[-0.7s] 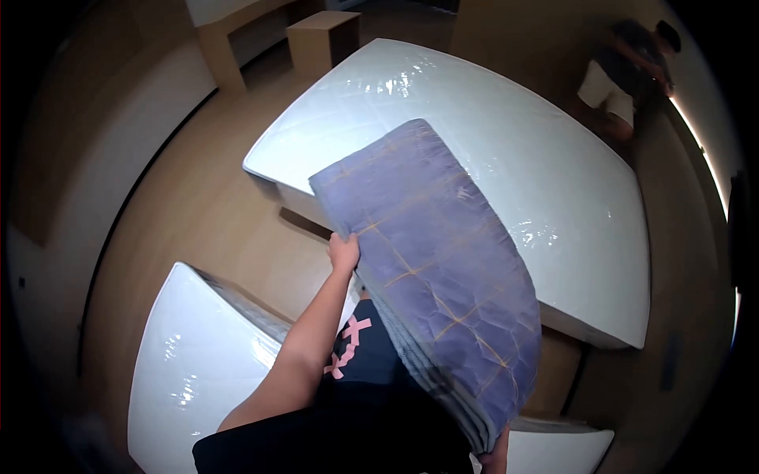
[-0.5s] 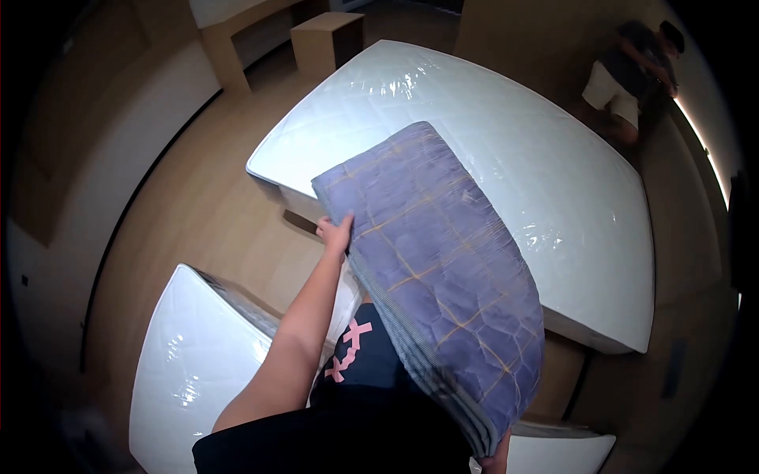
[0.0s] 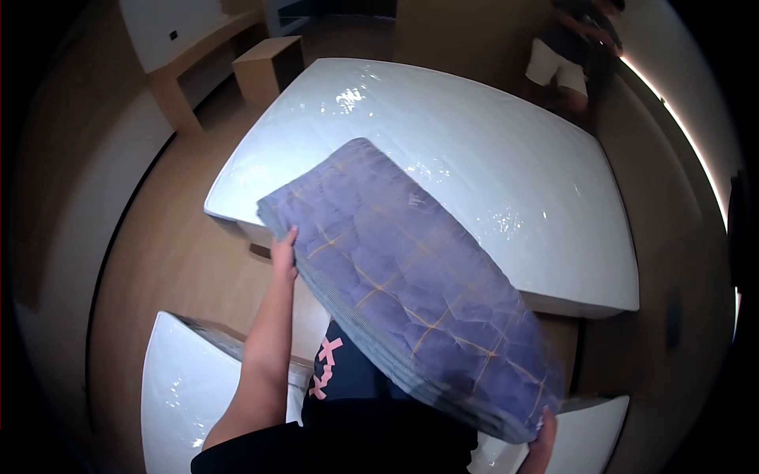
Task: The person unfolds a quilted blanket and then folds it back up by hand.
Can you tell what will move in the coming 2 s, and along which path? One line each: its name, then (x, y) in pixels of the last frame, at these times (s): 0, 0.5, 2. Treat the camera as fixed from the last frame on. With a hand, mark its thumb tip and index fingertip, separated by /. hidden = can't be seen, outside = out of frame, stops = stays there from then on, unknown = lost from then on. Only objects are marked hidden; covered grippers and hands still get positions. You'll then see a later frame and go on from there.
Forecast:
purple plaid quilted blanket: (409, 288) (410, 311) (445, 239)
left hand: (295, 228)/(292, 223) (278, 292)/(278, 288) (312, 158)/(301, 144)
right hand: (548, 409)/(542, 402) (536, 416)/(535, 413) (521, 316)/(516, 310)

